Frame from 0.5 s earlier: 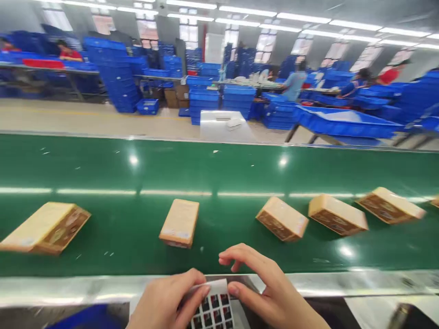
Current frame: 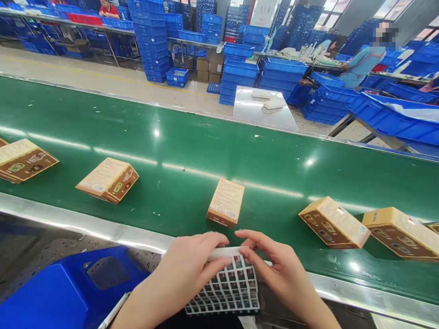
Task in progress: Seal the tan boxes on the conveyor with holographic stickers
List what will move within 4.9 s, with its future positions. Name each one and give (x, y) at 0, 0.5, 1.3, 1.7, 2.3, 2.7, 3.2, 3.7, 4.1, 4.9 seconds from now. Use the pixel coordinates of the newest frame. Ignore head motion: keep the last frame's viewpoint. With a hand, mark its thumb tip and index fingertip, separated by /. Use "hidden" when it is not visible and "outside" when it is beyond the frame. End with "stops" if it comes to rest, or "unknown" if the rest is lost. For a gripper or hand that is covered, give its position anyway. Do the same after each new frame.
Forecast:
holographic sticker sheet: (223, 283) (205, 287) (163, 276) (145, 256) (176, 255) (176, 251) (136, 267) (109, 256) (103, 255) (106, 247)
left hand: (226, 259)/(225, 257) (210, 254)/(209, 251) (193, 243)/(193, 254) (173, 237)/(181, 246) (214, 241)/(211, 243) (213, 238)/(211, 240) (153, 241)/(153, 244) (131, 226)/(128, 239) (124, 232)/(121, 240) (116, 232)/(117, 237)
right hand: (242, 249)/(232, 236) (222, 252)/(217, 258) (218, 252)/(206, 244) (198, 246)/(188, 246) (244, 196)/(246, 195) (244, 195)/(250, 201) (170, 232)/(172, 218) (137, 232)/(126, 233) (161, 186)/(168, 183) (148, 190)/(158, 186)

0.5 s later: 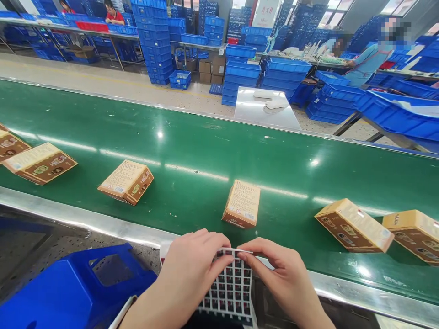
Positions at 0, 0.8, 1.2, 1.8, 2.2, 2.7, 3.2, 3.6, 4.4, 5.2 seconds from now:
holographic sticker sheet: (226, 285) (185, 274) (166, 254) (192, 254) (191, 250) (160, 264) (132, 253) (124, 253) (127, 245) (79, 242)
left hand: (228, 254)/(228, 250) (211, 242)/(212, 253) (192, 236)/(199, 245) (229, 240)/(226, 242) (228, 237)/(225, 239) (173, 239)/(173, 243) (150, 225)/(147, 237) (142, 231)/(139, 239) (135, 230)/(136, 236) (99, 217)/(92, 233)
right hand: (242, 252)/(237, 257) (238, 251)/(226, 243) (218, 245)/(208, 245) (260, 196)/(260, 195) (258, 196)/(263, 201) (191, 231)/(192, 217) (158, 231)/(148, 231) (177, 186)/(182, 183) (165, 190)/(174, 186) (108, 219)/(101, 218)

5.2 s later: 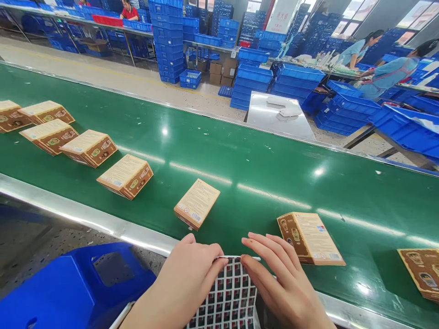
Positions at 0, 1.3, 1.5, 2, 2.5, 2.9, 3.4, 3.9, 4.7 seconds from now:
holographic sticker sheet: (225, 294) (189, 287) (189, 287) (246, 297) (280, 312) (283, 310) (212, 298) (218, 297) (272, 301)
tan and brown box: (197, 203) (197, 203) (197, 203) (197, 203) (316, 233) (308, 234) outside stops
tan and brown box: (125, 176) (125, 176) (125, 176) (125, 176) (125, 176) (125, 176) (222, 206) (234, 218) (268, 224)
left hand: (224, 254)/(217, 274) (195, 253)/(187, 274) (192, 251)/(184, 274) (240, 276)/(234, 284) (289, 289)/(278, 292) (289, 295)/(276, 296) (202, 275)/(199, 292) (221, 258)/(219, 277) (267, 277)/(262, 286)
right hand: (256, 264)/(242, 261) (220, 263)/(211, 263) (221, 264)/(206, 258) (286, 217)/(277, 213) (305, 218)/(301, 228) (302, 214)/(300, 208) (228, 203)/(225, 204) (240, 263)/(232, 256) (283, 210)/(273, 210)

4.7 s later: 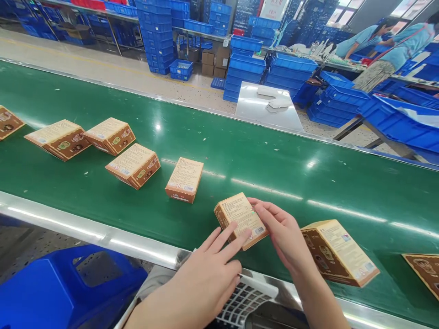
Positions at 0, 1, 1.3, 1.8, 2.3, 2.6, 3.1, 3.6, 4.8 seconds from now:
holographic sticker sheet: (241, 300) (243, 310) (225, 302) (226, 281) (234, 279) (242, 281) (242, 281) (227, 272) (243, 267)
tan and brown box: (241, 221) (370, 247) stops
left hand: (238, 275)/(234, 284) (240, 281)/(236, 277) (225, 264)/(224, 273) (226, 246)/(224, 254) (240, 248)/(239, 255) (251, 250)/(251, 257) (240, 243)/(239, 244) (225, 239)/(221, 249) (244, 228)/(242, 232)
right hand: (259, 206)/(251, 205) (260, 291)/(246, 267) (251, 267)/(237, 253) (264, 203)/(260, 201) (267, 186)/(264, 190) (276, 185)/(287, 184) (254, 246)/(244, 235) (263, 208)/(262, 208) (257, 229)/(252, 216)

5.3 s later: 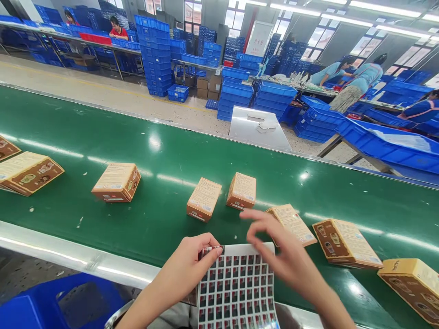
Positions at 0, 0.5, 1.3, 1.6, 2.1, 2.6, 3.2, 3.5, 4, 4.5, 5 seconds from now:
holographic sticker sheet: (237, 289) (236, 319) outside (264, 321) (227, 315) (248, 309) (264, 312) (264, 308) (251, 302) (245, 300) (257, 304)
tan and brown box: (241, 191) (251, 236) (276, 247) (415, 290) stops
tan and brown box: (204, 199) (204, 199) (204, 199) (204, 199) (204, 199) (204, 199) (271, 221) (343, 251) stops
left hand: (223, 249)/(220, 263) (242, 310)/(242, 316) (273, 308)/(271, 313) (250, 308)/(254, 294) (215, 276)/(215, 292) (236, 268)/(235, 280) (274, 280)/(276, 291) (261, 269)/(257, 278) (242, 248)/(237, 275) (246, 252)/(246, 267) (260, 254)/(260, 272)
right hand: (249, 233)/(247, 225) (263, 256)/(258, 201) (290, 234)/(299, 232) (266, 212)/(275, 194) (237, 260)/(229, 250) (272, 230)/(268, 231) (277, 210)/(282, 209) (289, 229)/(288, 218) (257, 265)/(248, 261) (260, 201)/(254, 200) (272, 203)/(278, 199)

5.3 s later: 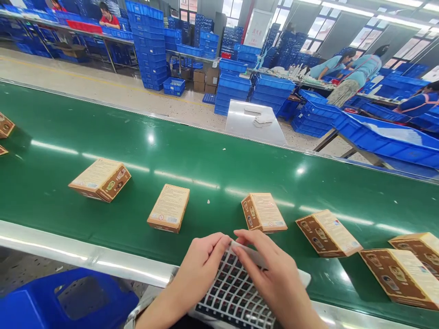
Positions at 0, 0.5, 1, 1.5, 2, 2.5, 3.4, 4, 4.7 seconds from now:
holographic sticker sheet: (241, 288) (220, 293) (196, 296) (213, 299) (215, 288) (202, 321) (195, 311) (191, 287) (208, 288)
tan and brown box: (100, 179) (100, 179) (100, 179) (100, 179) (100, 179) (100, 179) (100, 179) (212, 204) (230, 209)
left hand: (230, 237)/(225, 261) (211, 260)/(216, 272) (196, 265)/(196, 276) (215, 269)/(211, 281) (193, 246)/(182, 270) (212, 286)/(215, 272) (205, 271)/(199, 284) (213, 255)/(207, 261) (228, 254)/(224, 261)
right hand: (244, 242)/(240, 232) (226, 258)/(218, 257) (212, 196)/(211, 195) (216, 201)/(221, 204) (243, 258)/(242, 236) (219, 282)/(218, 273) (224, 273)/(216, 262) (234, 194)/(231, 191) (251, 194)/(257, 188)

